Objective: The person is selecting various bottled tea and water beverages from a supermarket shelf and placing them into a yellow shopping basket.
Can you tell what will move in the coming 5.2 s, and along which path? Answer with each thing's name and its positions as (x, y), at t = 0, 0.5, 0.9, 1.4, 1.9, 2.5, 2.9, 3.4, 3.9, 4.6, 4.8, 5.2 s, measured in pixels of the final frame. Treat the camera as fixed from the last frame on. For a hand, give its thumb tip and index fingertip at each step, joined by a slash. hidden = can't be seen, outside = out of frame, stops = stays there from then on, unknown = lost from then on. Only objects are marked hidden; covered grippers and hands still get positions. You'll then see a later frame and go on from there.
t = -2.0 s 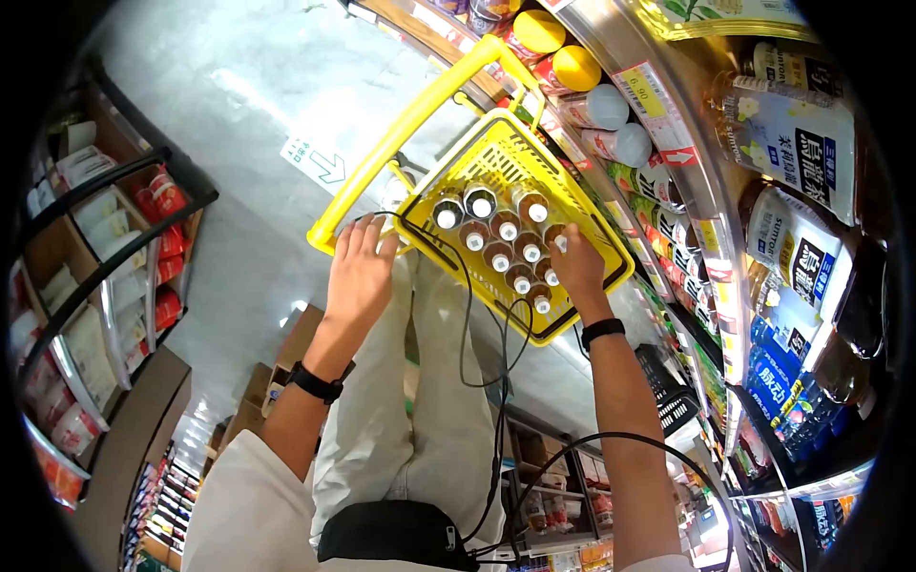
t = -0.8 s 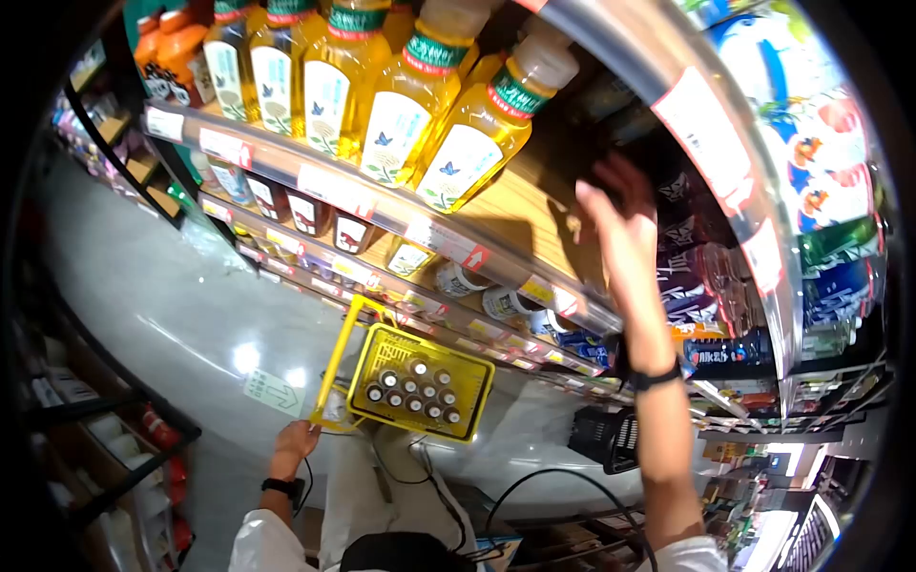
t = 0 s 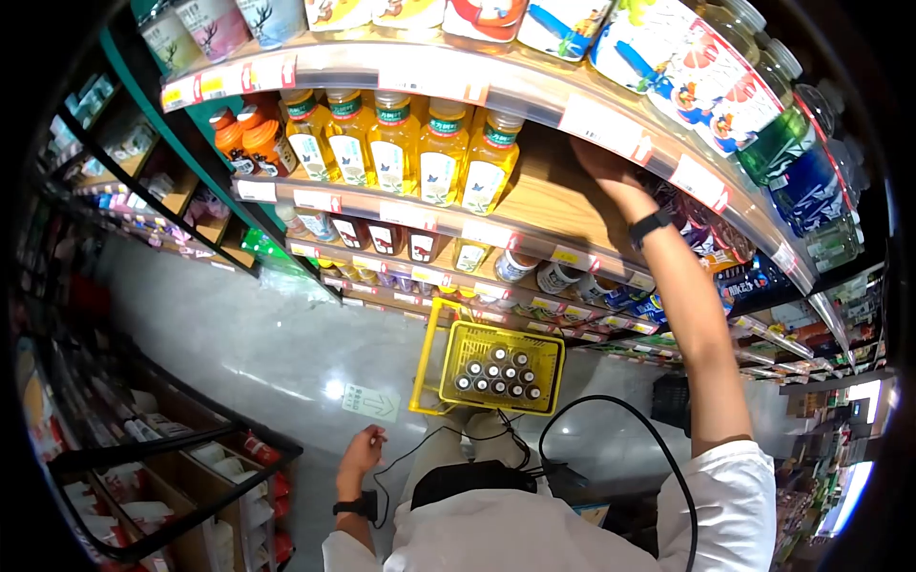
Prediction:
oolong tea bottle with pale blue label: hidden (598, 248) (567, 388) (557, 367) (538, 364) stops
oolong tea bottle with pale blue label: hidden hidden hidden hidden hidden hidden hidden hidden hidden (562, 323) (549, 370) (519, 404)
left hand: (381, 437)/(383, 433) (480, 333)/(491, 331) (535, 365)/(535, 382) (485, 397)/(485, 399) (474, 430)/(475, 432) (496, 399)/(493, 396) (448, 384)/(449, 376) (345, 386)/(349, 378) (342, 376)/(345, 369) (492, 306)/(515, 318) (509, 351)/(517, 362) (485, 387)/(491, 396)
right hand: (574, 124)/(579, 112) (628, 280)/(645, 250) (603, 391)/(613, 376) (562, 372)/(571, 365) (537, 366)/(542, 360) (575, 357)/(574, 354) (605, 211)/(605, 194) (608, 122)/(611, 116) (610, 136)/(610, 127) (582, 340)/(590, 281) (568, 374)/(562, 340) (538, 387)/(537, 383)

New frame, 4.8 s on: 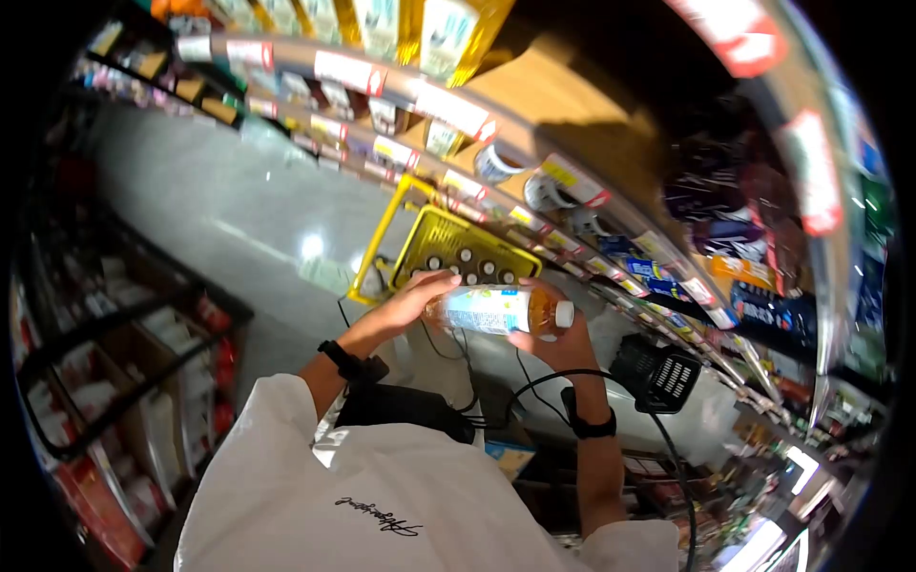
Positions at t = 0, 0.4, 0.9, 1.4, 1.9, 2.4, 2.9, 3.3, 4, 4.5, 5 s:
oolong tea bottle with pale blue label: (465, 256) (465, 256) (464, 255) (462, 254) (461, 253) (465, 255) (486, 292) (541, 281) (634, 113) (608, 23) outside
oolong tea bottle with pale blue label: (497, 310) (463, 325) (446, 242) (437, 244) (443, 245) (443, 245) (443, 245) hidden hidden hidden hidden
left hand: (453, 270)/(464, 285) (432, 294)/(436, 306) (405, 271)/(408, 274) (398, 271)/(400, 274) (400, 272)/(403, 276) (412, 284)/(406, 279) (465, 310)/(468, 277) (512, 304)/(518, 244) (592, 148)/(592, 59) (574, 71)/(556, 24) (561, 74)/(549, 83)
right hand: (512, 331)/(522, 281) (488, 315)/(490, 308) (449, 248)/(454, 233) (438, 249)/(442, 235) (453, 248)/(464, 240) (461, 257)/(472, 252) (509, 284)/(515, 276) (539, 308)/(601, 263) (588, 141)/(620, 110) (594, 39)/(603, 33) outside

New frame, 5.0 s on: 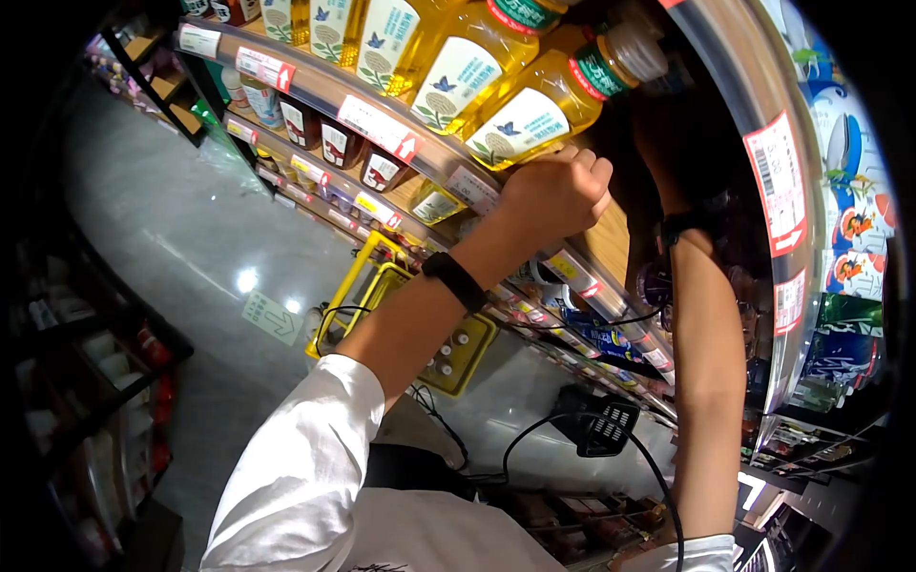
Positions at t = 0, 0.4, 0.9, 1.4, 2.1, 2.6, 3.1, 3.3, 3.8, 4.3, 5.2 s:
oolong tea bottle with pale blue label: (656, 96) (664, 72) (658, 74) hidden hidden hidden hidden hidden (660, 77) hidden hidden
oolong tea bottle with pale blue label: hidden hidden hidden hidden (408, 305) (462, 339) (444, 349) (458, 357) (553, 381) (672, 247) (701, 114)
left hand: (592, 178)/(580, 186) (598, 176)/(585, 181) (602, 181)/(587, 184) (475, 277)/(471, 295) (350, 344)/(348, 351) (429, 349)/(439, 306) (404, 347)/(445, 392) (421, 362)/(449, 389) (423, 336)/(429, 328) (361, 316)/(371, 316) (315, 287)/(328, 293)
right hand: (630, 89)/(650, 85) (633, 82)/(651, 95) (629, 96)/(637, 97) (503, 340)/(510, 328) (404, 307)/(412, 302) (513, 334)/(510, 322) (452, 364)/(448, 337) (444, 382)/(453, 346) (508, 385)/(534, 348) (629, 240)/(656, 230) (659, 132)/(693, 109)

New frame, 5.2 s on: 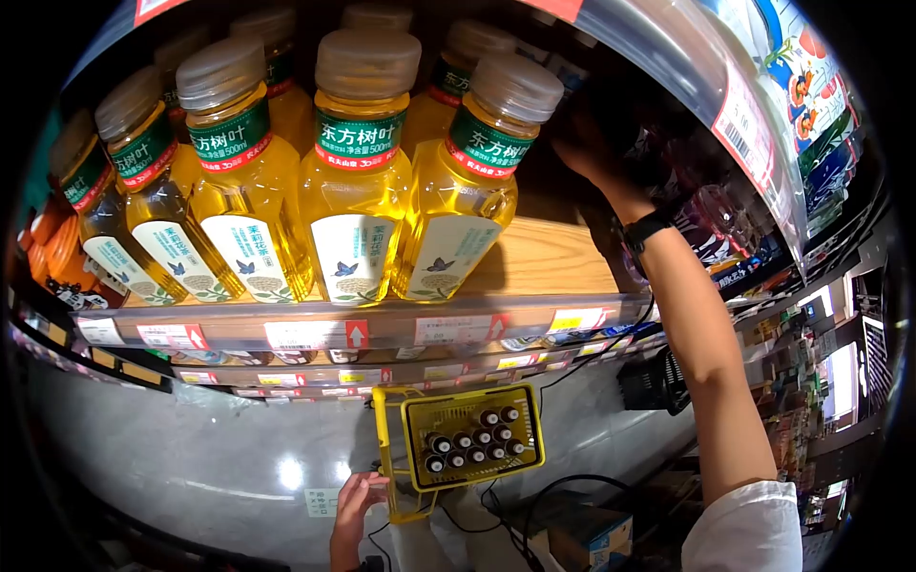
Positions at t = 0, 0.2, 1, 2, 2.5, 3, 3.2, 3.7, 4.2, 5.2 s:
oolong tea bottle with pale blue label: (490, 418) (490, 418) (490, 418) (490, 418) (490, 418) (495, 416) (523, 431) (650, 445) (694, 395) (617, 170)
left hand: (362, 476)/(375, 472) (370, 475)/(383, 471) (548, 491)/(545, 482) (563, 487)/(553, 467) (499, 506)/(488, 492) (460, 513)/(449, 501) (491, 502)/(475, 469) (646, 502)/(632, 452) (694, 461)/(674, 419) (551, 321)/(534, 275)
right hand: (545, 127)/(557, 81) (538, 123)/(551, 80) (553, 477)/(522, 442) (563, 491)/(531, 463) (497, 433)/(495, 421) (503, 419)/(506, 409) (555, 426)/(555, 412) (708, 410)/(700, 374) (714, 455)/(691, 390) (606, 184)/(610, 174)

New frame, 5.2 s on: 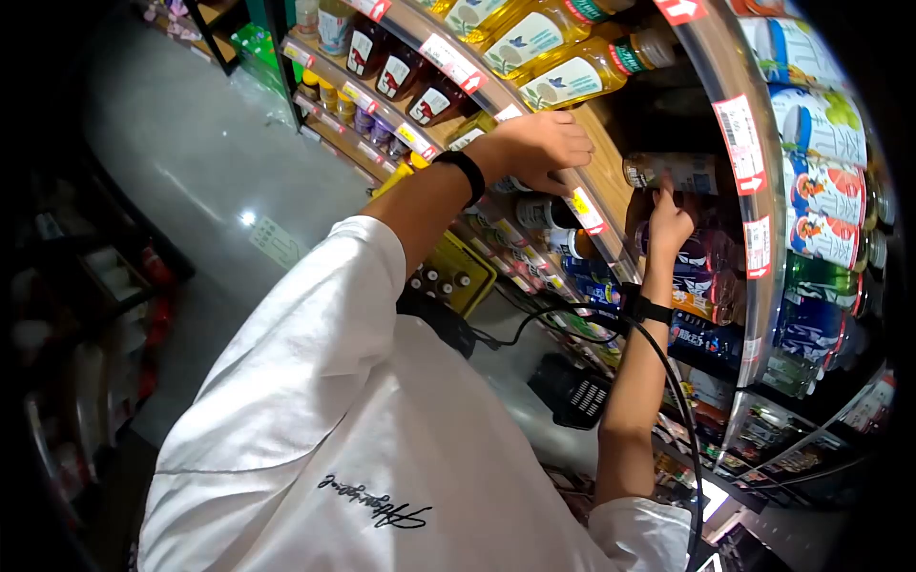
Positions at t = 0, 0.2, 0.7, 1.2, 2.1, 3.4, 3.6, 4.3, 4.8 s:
oolong tea bottle with pale blue label: (676, 173) (679, 171) (684, 169) (685, 168) (702, 143) (699, 132) (699, 132) (702, 133) hidden
right hand: (662, 171)/(670, 173) (662, 167)/(675, 168) (661, 163)/(679, 165) (661, 161)/(682, 170) (682, 129)/(687, 135) (679, 123)/(680, 129) (678, 125)/(681, 136) (635, 81)/(631, 88) (634, 70)/(633, 76)

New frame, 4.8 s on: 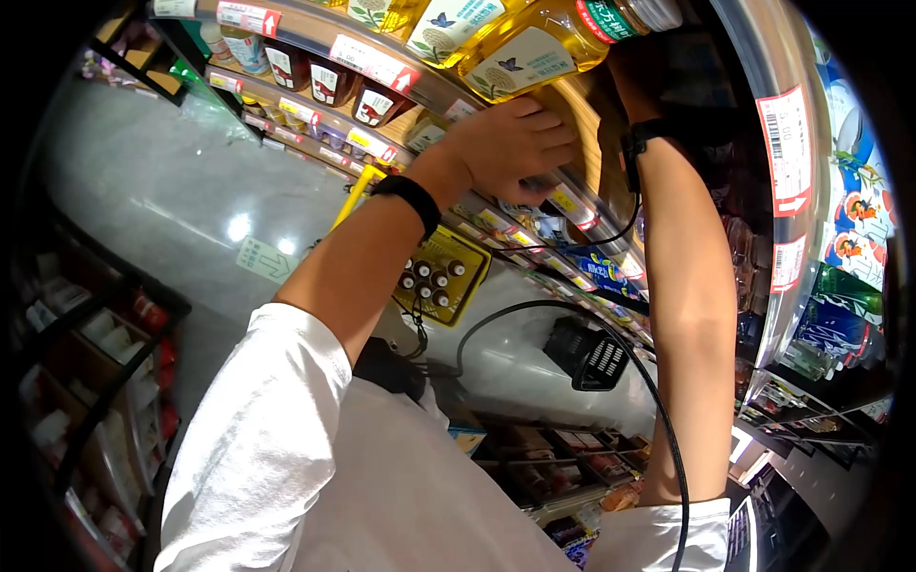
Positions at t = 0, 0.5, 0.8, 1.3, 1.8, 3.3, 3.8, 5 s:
oolong tea bottle with pale blue label: (457, 269) (457, 269) (457, 269) (457, 269) (457, 269) (457, 269) (453, 267) (598, 330)
left hand: (551, 184)/(557, 149) (550, 183)/(557, 148) (550, 183)/(556, 148) (548, 185)/(552, 151) (545, 180)/(555, 151) (369, 271)/(367, 261) (348, 342)/(346, 339) (538, 341)/(555, 290)
right hand: (613, 20)/(612, 28) (614, 27)/(617, 37) (636, 61)/(644, 73) (643, 52)/(654, 63) (643, 78)/(651, 86) (494, 304)/(494, 299) (449, 270)/(457, 259) (563, 347)/(602, 295)

